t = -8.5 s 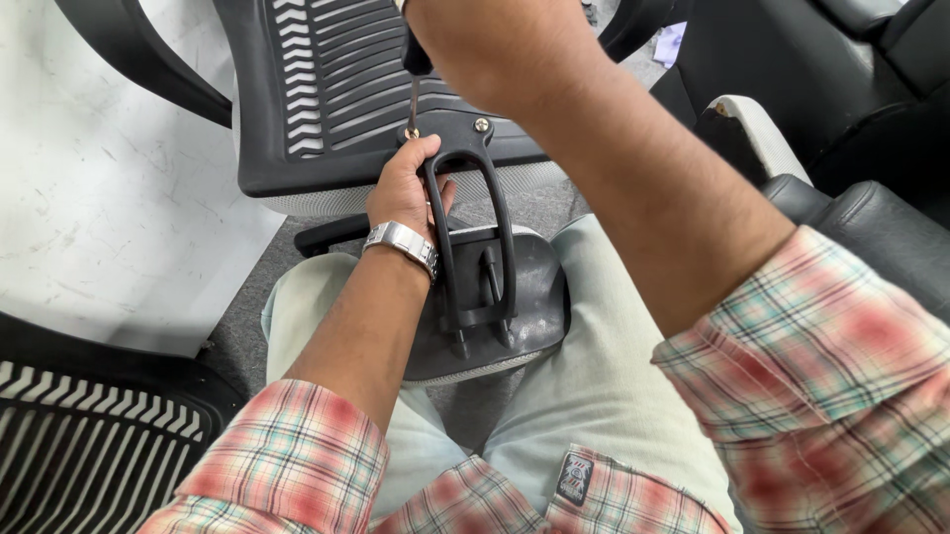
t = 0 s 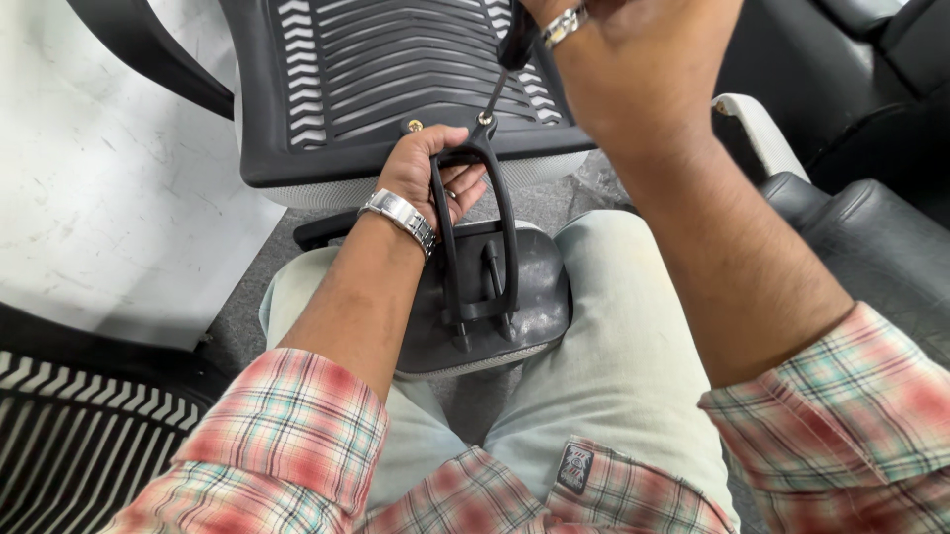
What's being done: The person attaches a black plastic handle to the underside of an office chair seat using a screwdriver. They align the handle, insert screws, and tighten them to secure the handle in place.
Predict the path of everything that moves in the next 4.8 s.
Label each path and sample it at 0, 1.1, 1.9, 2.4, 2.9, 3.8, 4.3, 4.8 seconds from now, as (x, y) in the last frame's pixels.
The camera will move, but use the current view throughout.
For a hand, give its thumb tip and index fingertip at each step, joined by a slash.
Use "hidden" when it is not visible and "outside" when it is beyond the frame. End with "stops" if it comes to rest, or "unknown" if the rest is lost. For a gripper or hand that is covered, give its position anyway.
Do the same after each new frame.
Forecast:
black-handled screwdriver: (515, 44) (542, 36) (546, 24) outside (550, 10) outside (586, 4) (546, 24)
left hand: (459, 130)/(464, 142) (464, 155)/(471, 164) (471, 155)/(477, 162) (468, 158)/(474, 163) (467, 155)/(471, 160) (477, 157)/(449, 152) (490, 135)/(478, 118) (484, 138)/(480, 128)
right hand: outside (530, 1)/outside outside (488, 1)/outside (508, 8)/outside (563, 6)/outside (563, 8)/outside (530, 41)/outside

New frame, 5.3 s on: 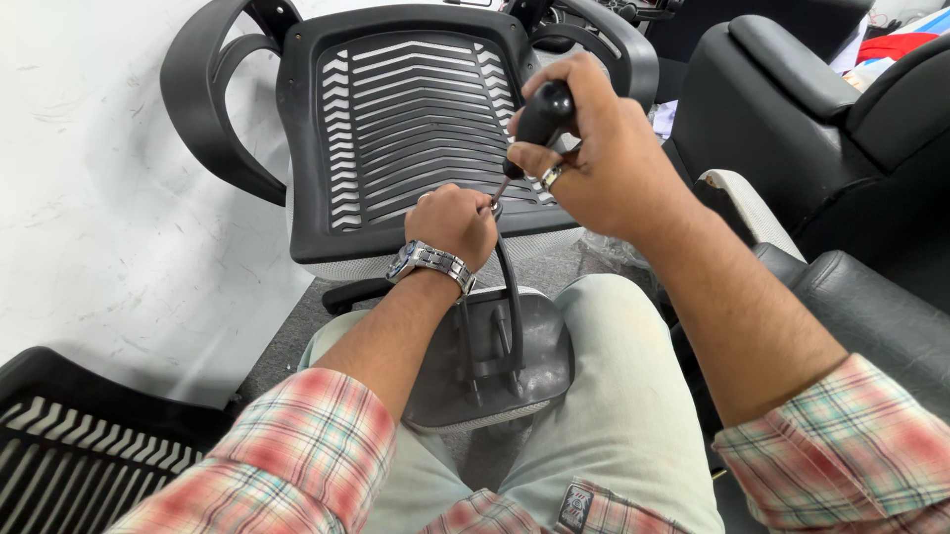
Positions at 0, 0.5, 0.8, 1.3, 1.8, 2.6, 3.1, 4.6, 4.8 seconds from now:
black-handled screwdriver: (533, 133) (523, 127) (514, 122) (509, 116) (515, 116) (512, 118) (501, 109) (523, 110) (525, 110)
left hand: (490, 211)/(491, 207) (504, 200)/(489, 203) (502, 199)/(487, 208) (507, 191)/(492, 196) (479, 203)/(464, 209) (462, 209)/(467, 217) (464, 208)/(472, 217) (461, 210)/(461, 217) (461, 211)/(459, 217)
right hand: (517, 151)/(539, 91) (485, 133)/(541, 84) (498, 116)/(506, 62) (472, 114)/(506, 60) (508, 108)/(515, 49) (502, 112)/(510, 58) (474, 90)/(515, 44) (525, 87)/(530, 46) (513, 74)/(543, 45)

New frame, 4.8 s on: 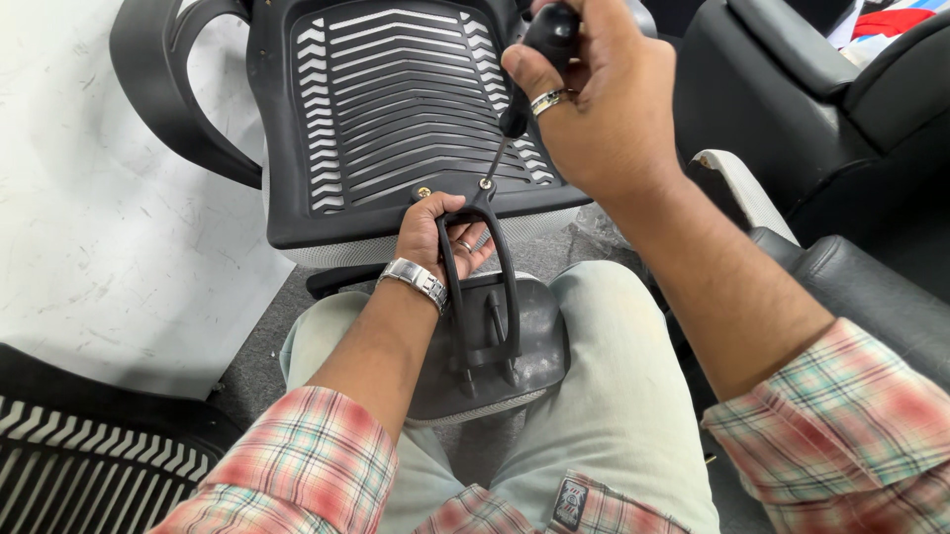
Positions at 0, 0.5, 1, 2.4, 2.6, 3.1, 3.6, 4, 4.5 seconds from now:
black-handled screwdriver: (528, 89) (538, 103) (539, 102) (536, 105) (530, 106) (512, 105) (511, 106) (510, 114) (509, 98)
right hand: (516, 51)/(548, 19) (541, 52)/(555, 16) (528, 71)/(546, 22) (503, 62)/(563, 31) (525, 71)/(529, 29) (481, 94)/(502, 34) (487, 103)/(497, 30) (474, 102)/(501, 57) (508, 78)/(508, 18)

